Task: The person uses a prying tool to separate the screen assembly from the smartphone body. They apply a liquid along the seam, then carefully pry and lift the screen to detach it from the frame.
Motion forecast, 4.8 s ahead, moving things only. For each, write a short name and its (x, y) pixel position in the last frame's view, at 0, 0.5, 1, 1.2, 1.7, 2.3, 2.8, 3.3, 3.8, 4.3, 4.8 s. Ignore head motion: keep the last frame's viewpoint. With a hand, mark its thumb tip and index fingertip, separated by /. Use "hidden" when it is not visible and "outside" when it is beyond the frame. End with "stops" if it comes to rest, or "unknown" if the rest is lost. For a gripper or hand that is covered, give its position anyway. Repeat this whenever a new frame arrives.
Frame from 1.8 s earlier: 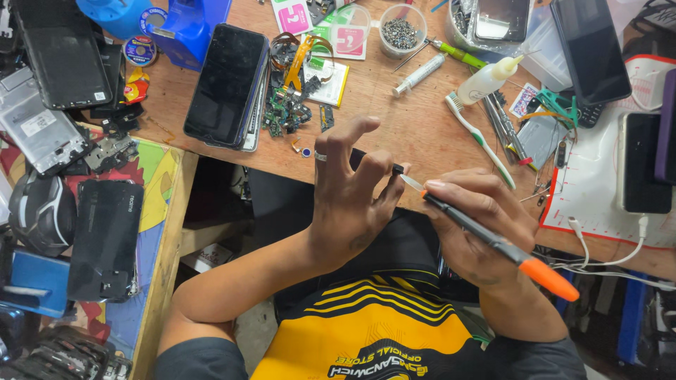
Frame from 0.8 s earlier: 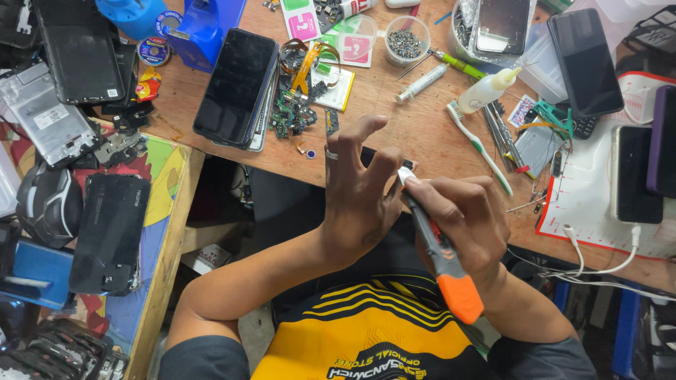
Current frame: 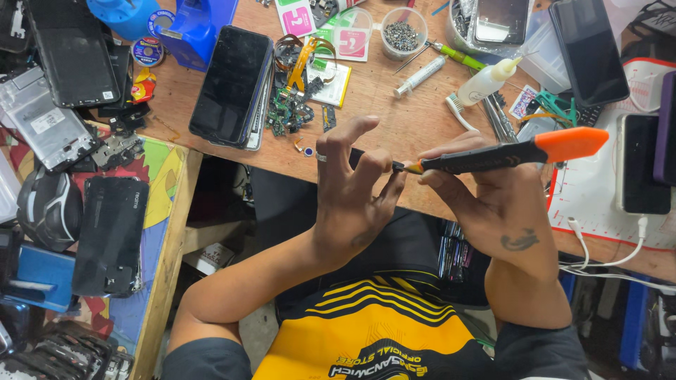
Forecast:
black smartphone: (372, 161) (375, 161) (376, 162) (376, 165) (376, 164) (376, 164) (380, 159) (383, 160) (388, 141) (396, 143) (399, 147)
black and orange prying tool: (507, 154) (509, 169) (505, 220) (485, 238) (445, 254) (502, 214) (510, 162) (499, 154) (441, 45) (388, 34) (343, 44)
left hand: (402, 173)/(387, 162) (405, 175)/(386, 165) (405, 177)/(388, 169) (405, 178)/(388, 169) (402, 176)/(390, 166) (404, 176)/(390, 165) (408, 170)/(391, 157) (406, 164)/(386, 144) (390, 105)/(383, 90) (376, 85)/(377, 91) (356, 106)/(356, 105)
right hand: (426, 176)/(428, 156) (439, 179)/(443, 162) (428, 188)/(440, 176) (420, 194)/(436, 180) (409, 196)/(420, 188) (426, 188)/(434, 170) (427, 173)/(432, 152) (423, 166)/(426, 148) (419, 73)/(429, 44) (470, 71)/(474, 58) (459, 90)/(488, 66)

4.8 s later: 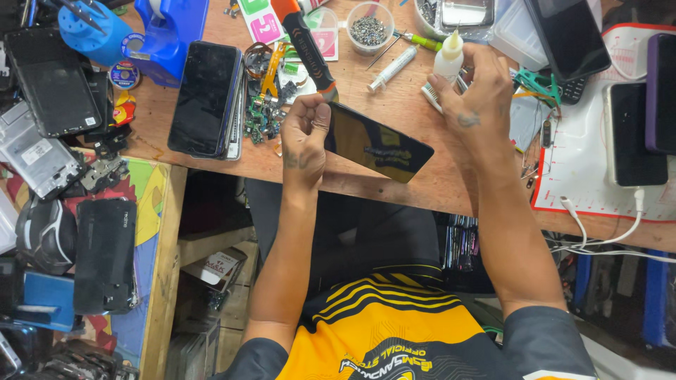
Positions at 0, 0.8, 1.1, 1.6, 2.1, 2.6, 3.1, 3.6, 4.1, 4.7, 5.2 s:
black smartphone: (375, 142) (365, 141) (362, 141) (363, 142) (365, 144) (365, 143) (364, 144) (363, 147) (366, 146) (369, 150) (370, 160)
black and orange prying tool: (306, 47) (281, 59) (279, 59) (281, 59) (280, 60) (275, 60) (274, 62) (274, 66) (275, 65) (328, 36) (342, 53)
squeeze bottle with yellow nozzle: (448, 61) (403, 105) (401, 108) (402, 109) (407, 111) (425, 121) (443, 82) (429, 57) stops
left hand: (328, 106)/(328, 105) (306, 107)/(314, 115) (305, 105)/(313, 116) (307, 106)/(315, 116) (307, 106)/(313, 116) (303, 106)/(311, 112) (303, 109)/(310, 116) (302, 112)/(308, 119) (303, 113)/(309, 119) (351, 114)/(326, 104) (357, 114)/(316, 124)
right hand: (430, 79)/(455, 51) (409, 128)/(404, 88) (407, 129)/(402, 93) (410, 129)/(403, 95) (411, 133)/(404, 95) (431, 138)/(421, 103) (427, 102)/(446, 74) (406, 73)/(434, 49) (409, 83)/(434, 62) (324, 78)/(336, 71) (330, 89)/(336, 63)

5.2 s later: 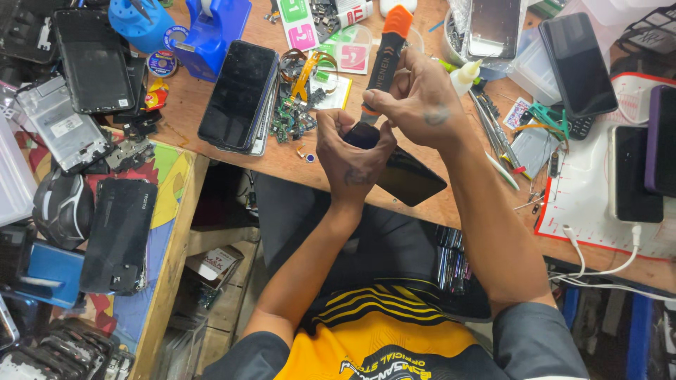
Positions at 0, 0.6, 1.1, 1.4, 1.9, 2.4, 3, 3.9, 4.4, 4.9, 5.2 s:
black smartphone: (397, 167) (389, 165) (388, 161) (388, 157) (382, 152) (384, 148) (384, 149) (385, 149) (386, 151) (371, 133) (381, 119)
black and orange prying tool: (384, 63) (385, 63) (391, 62) (394, 52) (397, 52) (396, 47) (399, 46) (399, 46) (402, 45) (465, 54) (496, 107)
left hand: (390, 123)/(350, 127) (381, 122)/(347, 123) (379, 116)/(345, 120) (383, 109)/(348, 111) outside outside outside outside outside (399, 147)/(324, 96) (414, 130)/(347, 78)
right hand: (368, 96)/(377, 72) (370, 90)/(369, 80) (373, 85)/(373, 92) (371, 85)/(369, 88) (370, 84)/(370, 87) (370, 79)/(372, 85) (370, 82)/(377, 90) (371, 83)/(376, 93) (373, 82)/(379, 94) (405, 75)/(408, 65) (439, 101)/(440, 92)

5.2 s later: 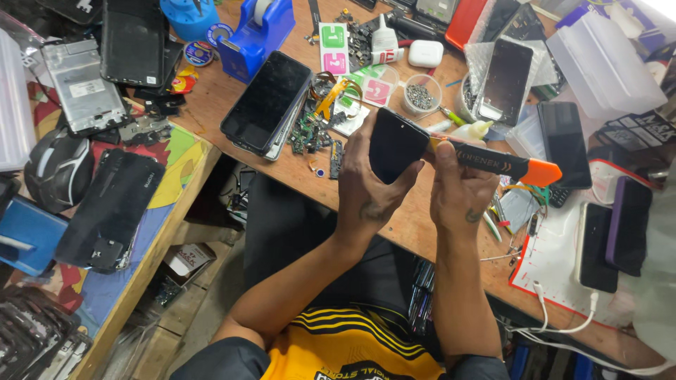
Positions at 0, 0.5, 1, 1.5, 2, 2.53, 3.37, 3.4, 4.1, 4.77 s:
black smartphone: (396, 150) (402, 151) (412, 155) (414, 160) (414, 164) (411, 164) (408, 167) (408, 167) (413, 172) (415, 173)
black and orange prying tool: (491, 160) (494, 171) (514, 164) (511, 161) (517, 151) (507, 133) (504, 144) (507, 143) (515, 122) (505, 123)
left hand: (423, 165)/(373, 108) (429, 170)/(391, 110) (429, 174)/(398, 115) (432, 180)/(406, 119) (438, 185)/(409, 125) (432, 186)/(405, 124) (433, 190)/(406, 126) (433, 190)/(406, 126) (438, 197)/(411, 129) (441, 194)/(413, 133)
right hand: (445, 146)/(447, 139) (442, 166)/(447, 154) (455, 158)/(470, 155) (457, 169)/(470, 157) (463, 153)/(473, 150) (453, 146)/(463, 144) (450, 152)/(460, 147) (450, 150)/(462, 146) (457, 129)/(470, 128) (453, 132)/(472, 128)

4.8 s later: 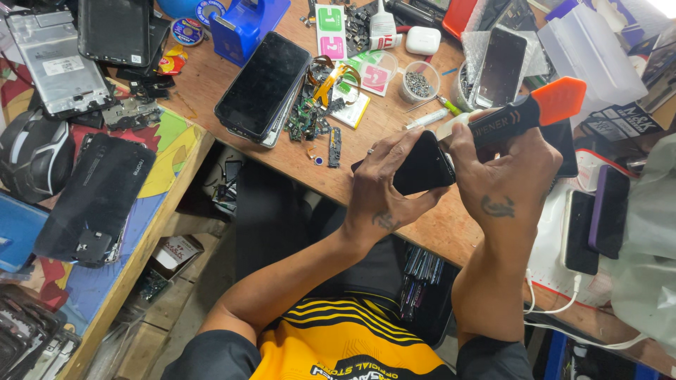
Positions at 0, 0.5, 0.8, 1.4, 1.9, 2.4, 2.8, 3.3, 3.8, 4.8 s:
black smartphone: (418, 167) (419, 167) (417, 167) (418, 168) (418, 169) (420, 172) (418, 172) (413, 170) (402, 160) (387, 135)
black and orange prying tool: (513, 118) (509, 111) (505, 108) (503, 105) (502, 107) (496, 101) (496, 98) (491, 97) (578, 149) (443, 175)
left hand: (443, 189)/(418, 125) (444, 191)/(420, 126) (439, 193)/(421, 126) (440, 194)/(423, 126) (438, 197)/(425, 129) (439, 199)/(426, 132) (439, 201)/(424, 132) (435, 201)/(414, 134) (424, 186)/(397, 125) (421, 112)/(366, 104)
right hand: (461, 125)/(479, 122) (454, 124)/(470, 122) (448, 129)/(463, 119) (451, 133)/(461, 116) (451, 137)/(461, 118) (441, 125)/(454, 114) (446, 133)/(453, 114) (441, 131)/(448, 113) (495, 148)/(500, 143) (437, 138)/(471, 122)

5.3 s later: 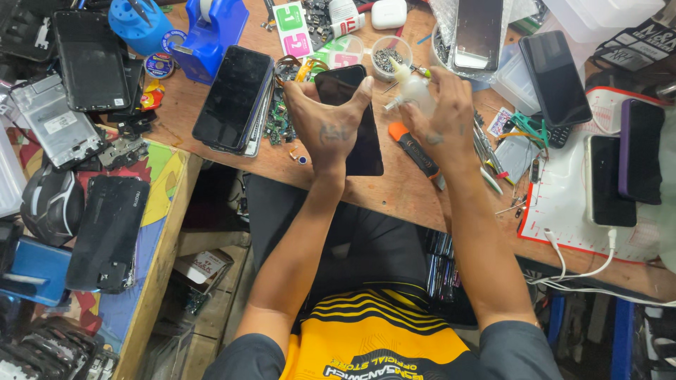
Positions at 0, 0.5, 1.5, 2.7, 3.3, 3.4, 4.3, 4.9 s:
black smartphone: (351, 120) (345, 121) (345, 125) (345, 125) (360, 119) (365, 114) (384, 132) (387, 135)
squeeze bottle with yellow nozzle: (414, 91) (433, 145) (415, 151) (448, 147) (428, 85) (430, 85) (441, 83) (441, 83)
left hand: (374, 81)/(318, 90) (359, 80)/(311, 94) (360, 84)/(313, 98) (361, 83)/(311, 97) (392, 117)/(339, 94) (395, 122)/(341, 93) (400, 162)/(367, 106) (399, 165)/(368, 107)
right hand: (406, 108)/(430, 72) (416, 155)/(434, 119) (403, 162)/(414, 127) (434, 160)/(453, 134) (408, 94)/(431, 75) (409, 97)/(437, 69) (405, 167)/(378, 101) (405, 172)/(380, 105)

